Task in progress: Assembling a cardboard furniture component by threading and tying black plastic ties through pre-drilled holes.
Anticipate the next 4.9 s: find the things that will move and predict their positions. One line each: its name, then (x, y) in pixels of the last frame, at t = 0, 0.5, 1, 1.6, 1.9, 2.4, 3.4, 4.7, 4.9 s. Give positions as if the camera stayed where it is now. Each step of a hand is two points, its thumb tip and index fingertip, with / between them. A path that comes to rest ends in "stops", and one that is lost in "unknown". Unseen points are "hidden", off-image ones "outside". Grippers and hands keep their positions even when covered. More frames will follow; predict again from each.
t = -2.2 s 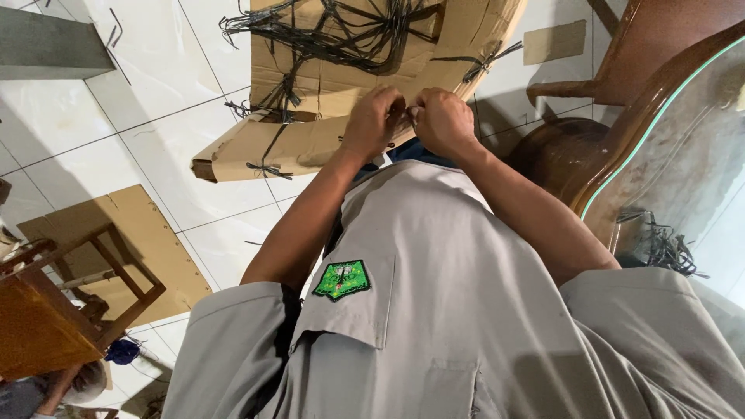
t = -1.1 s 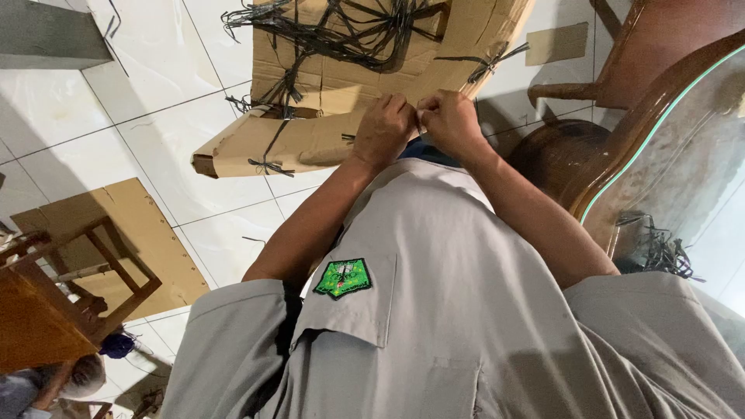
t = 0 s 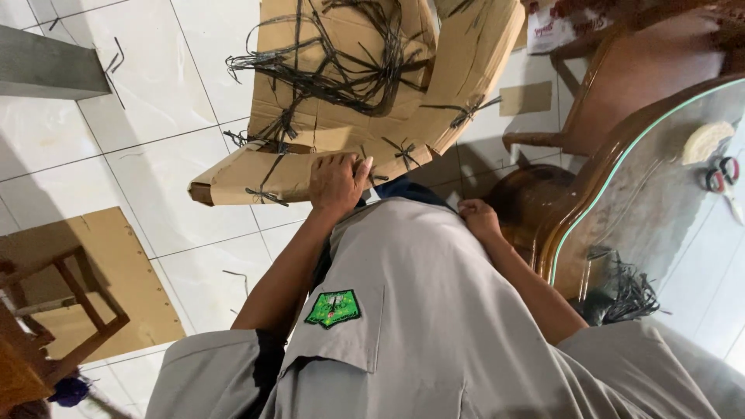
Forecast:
cardboard-wrapped wooden chair: (361, 105) (361, 88) (374, 78) (357, 76) (362, 75) (364, 55) (364, 97) stops
black plastic tie: hidden hidden hidden hidden (370, 82) outside (403, 115) (536, 72) (526, 63)
left hand: (369, 164)/(355, 159) (356, 142)/(349, 154) (353, 150)/(343, 147) (344, 144)/(333, 142) (343, 143)/(333, 144) (349, 150)/(342, 149) (311, 72)/(317, 68) (431, 121)/(437, 108) (500, 134)/(496, 151)
right hand: (459, 209)/(459, 205) (496, 169)/(494, 161) (455, 13)/(447, 2) (361, 84)/(351, 75) (360, 83)/(356, 80) outside (460, 121)/(457, 126) (591, 32)/(561, 52) (570, 28)/(542, 47)

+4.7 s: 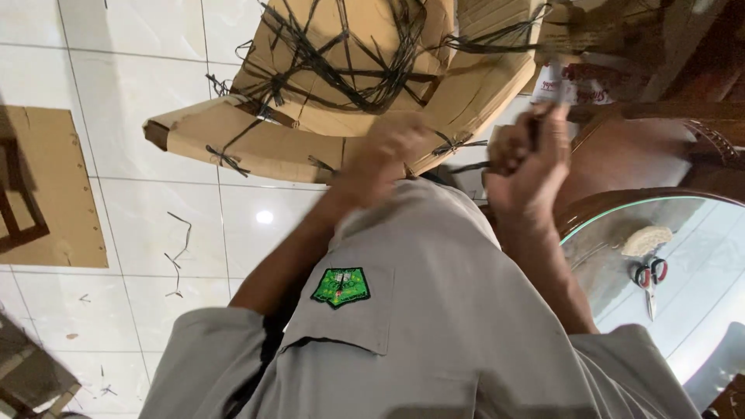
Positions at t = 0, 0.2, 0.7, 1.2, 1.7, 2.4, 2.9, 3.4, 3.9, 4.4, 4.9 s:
cardboard-wrapped wooden chair: (355, 87) (355, 87) (355, 87) (355, 87) (355, 87) (355, 87) (355, 87) (355, 87) (355, 87) (355, 87) (368, 56)
black plastic tie: (512, 128) (507, 117) (622, 80) (412, 160) (375, 163) (436, 159) (488, 68) (551, 37) (608, 34) (546, 63) (572, 42)
left hand: (403, 139)/(414, 128) (464, 174)/(457, 187) (288, 104)/(308, 116) (398, 137)/(417, 153) (247, 88)/(269, 108) (236, 114)/(247, 126) (409, 104)/(410, 77) (531, 55)/(533, 89) (540, 65)/(534, 77) (516, 64)/(508, 82) (462, 65)/(453, 86)
right hand: (571, 110)/(539, 119) (554, 100)/(525, 107) (683, 110)/(658, 105) (393, 199)/(393, 209) (465, 179)/(463, 188) (705, 146)/(689, 152) (508, 71)/(498, 44) (592, 12)/(568, 10) (669, 7)/outside (590, 49)/(579, 52) (580, 58)/(573, 55)

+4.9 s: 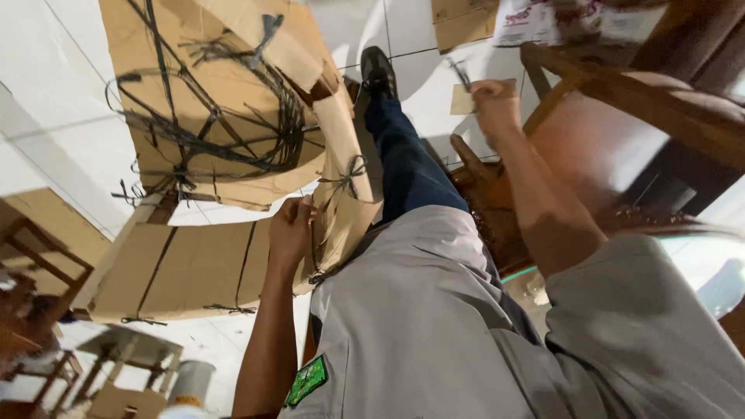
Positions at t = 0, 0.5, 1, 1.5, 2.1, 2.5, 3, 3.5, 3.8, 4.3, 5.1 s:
cardboard-wrapped wooden chair: (233, 163) (224, 237) stops
black plastic tie: (462, 77) (394, 97) (339, 114) (310, 136) (392, 184) (235, 237) (336, 248) (346, 254) (343, 251) (344, 259) (338, 239)
left hand: (306, 199)/(311, 206) (300, 140)/(310, 152) (320, 117)/(326, 120) (275, 148)/(277, 150) (220, 217)/(228, 212) (196, 255)/(208, 251) (335, 249)/(334, 244) (351, 251)/(354, 239) (343, 249)/(349, 248) (332, 264)/(339, 268) (331, 244)/(335, 242)
right hand: (474, 96)/(466, 93) (354, 119)/(348, 116) (384, 132)/(382, 131) (403, 136)/(406, 132) (396, 183)/(396, 180) (399, 221)/(405, 216) (343, 257)/(352, 256) (341, 266)/(349, 267) (344, 261)/(341, 253) (357, 257)/(366, 260) (345, 237)/(342, 228)

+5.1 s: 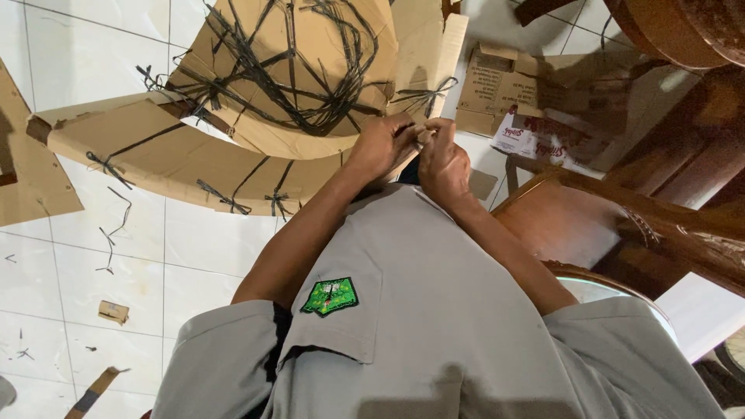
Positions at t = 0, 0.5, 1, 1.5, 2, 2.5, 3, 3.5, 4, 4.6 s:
black plastic tie: (419, 134) (417, 132) (408, 147) (417, 142) (415, 147) (420, 146) (422, 147) (416, 144) (416, 135) (414, 133)
left hand: (415, 131)/(416, 135) (418, 121)/(408, 125) (404, 139)/(394, 131) (401, 140)/(400, 140) (407, 144)/(404, 152) (405, 136)/(403, 146) (417, 153)/(420, 147) (417, 148)/(418, 143) (419, 138)/(418, 134) (412, 132)/(413, 127)
right hand: (422, 138)/(426, 126) (411, 147)/(413, 145) (417, 149)/(414, 151) (428, 145)/(435, 149) (428, 150)/(423, 161) (434, 150)/(432, 160) (435, 149)/(433, 160) (428, 137)/(419, 128) (425, 133)/(423, 141) (415, 139)/(419, 138)

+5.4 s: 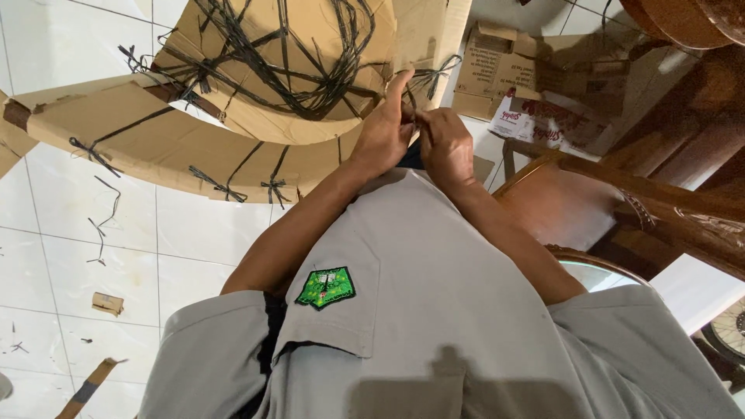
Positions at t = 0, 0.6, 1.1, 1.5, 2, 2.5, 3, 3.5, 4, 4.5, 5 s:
black plastic tie: (412, 111) (416, 125) (412, 120) (411, 120) (414, 121) (413, 126) (420, 128) (424, 129) (428, 128) (415, 114) (415, 114)
left hand: (411, 128)/(407, 72) (409, 114)/(424, 83) (411, 129)/(409, 126) (411, 129)/(406, 128) (410, 128)/(406, 131) (405, 131)/(399, 130) (423, 127)/(412, 125) (420, 128)/(406, 118) (417, 128)/(408, 110) (330, 166)/(317, 162) (331, 147)/(315, 145)
right hand: (419, 123)/(416, 114) (419, 125)/(421, 126) (421, 127)/(417, 129) (420, 127)/(417, 125) (423, 128)/(426, 130) (429, 129)/(429, 133) (430, 131)/(429, 135) (431, 133)/(432, 136) (435, 132)/(436, 135) (485, 62)/(490, 41) (455, 27)/outside

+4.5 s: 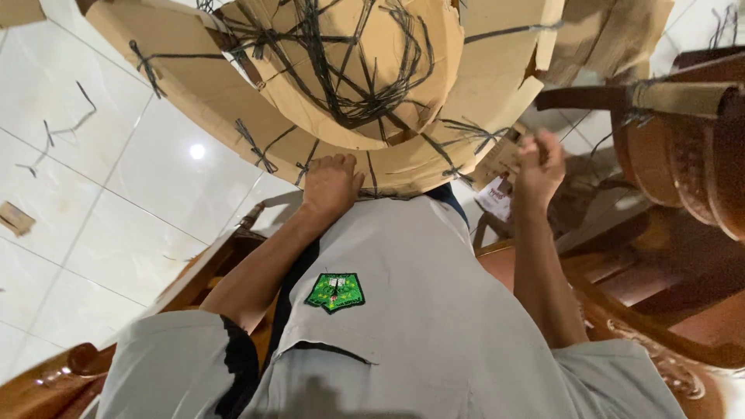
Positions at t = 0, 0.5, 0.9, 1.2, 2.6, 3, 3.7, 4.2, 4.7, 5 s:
cardboard-wrapped wooden chair: (343, 99) (358, 88) (377, 68) (368, 56) (396, 77) (407, 99) stops
black plastic tie: hidden hidden hidden (392, 74) (482, 38) (506, 131) (507, 123) (501, 134) (505, 144) (509, 144)
left hand: (362, 174)/(352, 165) (376, 158)/(360, 150) (369, 159)/(354, 160) (367, 157)/(356, 161) (372, 160)/(365, 160) (527, 149)/(506, 134) (378, 143)/(384, 157) (306, 147)/(324, 165) (325, 160)/(336, 169) (382, 169)/(385, 169)
right hand: (532, 144)/(541, 131) (525, 108)/(531, 85) (472, 38)/(466, 20) (392, 71)/(385, 67) (515, 70)/(497, 59) (518, 111)/(504, 97) (670, 49)/(673, 26) (703, 62)/(713, 41) (719, 76)/(736, 51) (678, 106)/(686, 91)

